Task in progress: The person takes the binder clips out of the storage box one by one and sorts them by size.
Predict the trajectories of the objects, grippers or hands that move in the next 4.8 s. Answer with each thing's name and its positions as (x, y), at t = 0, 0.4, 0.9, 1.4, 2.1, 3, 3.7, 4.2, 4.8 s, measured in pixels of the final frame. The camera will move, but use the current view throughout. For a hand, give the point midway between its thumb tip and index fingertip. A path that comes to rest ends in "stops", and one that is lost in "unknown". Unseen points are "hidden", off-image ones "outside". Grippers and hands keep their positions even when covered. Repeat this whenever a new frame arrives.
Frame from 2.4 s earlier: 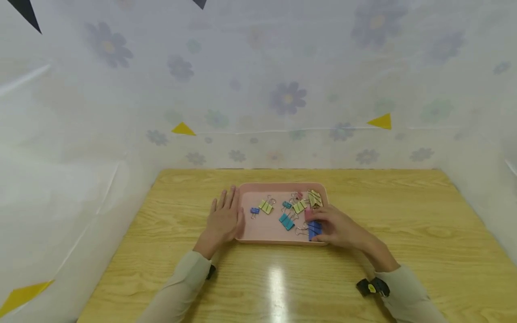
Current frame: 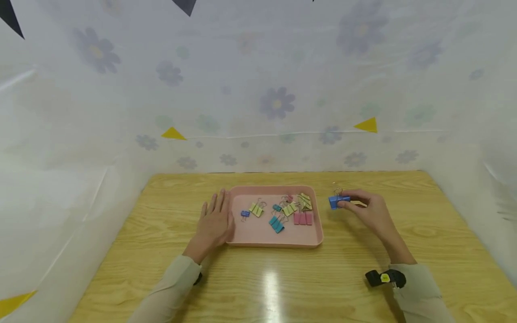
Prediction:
large blue binder clip: (338, 202) (346, 197) (351, 198) (347, 199) stops
right hand: (342, 199) (351, 195) (356, 193) (352, 194) (351, 196) (360, 191) (354, 193) (343, 196) (327, 202)

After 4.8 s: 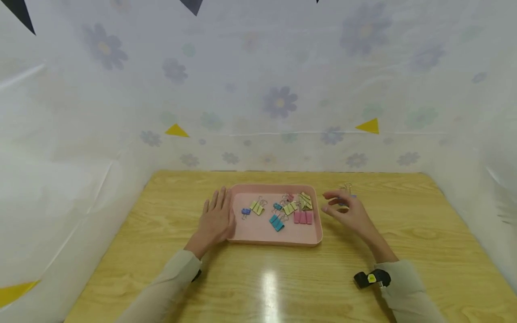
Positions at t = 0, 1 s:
right hand: (327, 202) (307, 214)

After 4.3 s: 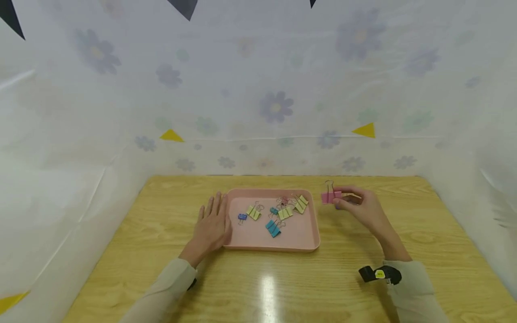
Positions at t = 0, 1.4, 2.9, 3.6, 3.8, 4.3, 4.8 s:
large pink binder clip: (331, 196) (369, 194) (374, 203) stops
right hand: (337, 196) (377, 192) (381, 200) (382, 201) (383, 199) (391, 194) (383, 189)

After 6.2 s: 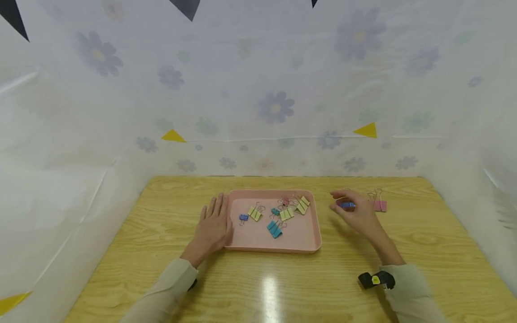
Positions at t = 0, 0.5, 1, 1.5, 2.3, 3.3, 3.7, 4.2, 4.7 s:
large yellow binder clip: (303, 205) (303, 205) (303, 205) (303, 204) (299, 206) (309, 200) (315, 207) (319, 214) (322, 216)
right hand: (333, 200) (321, 202) (308, 203) (301, 203) (298, 206) (309, 201) (314, 208) (319, 213) (325, 212)

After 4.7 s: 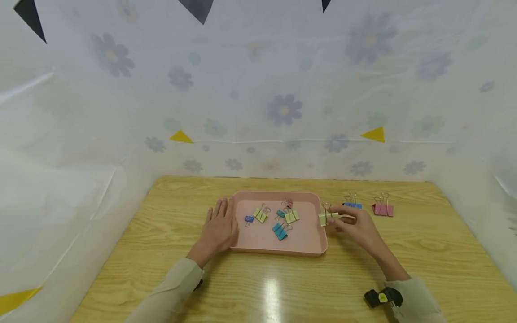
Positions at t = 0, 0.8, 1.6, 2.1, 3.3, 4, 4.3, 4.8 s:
large yellow binder clip: (328, 219) (340, 223) (352, 228) (355, 231) (382, 225) (401, 223) (407, 226) (412, 220)
right hand: (331, 215) (346, 222) (358, 226) (359, 227) (386, 222) (406, 220) (411, 222) (417, 216)

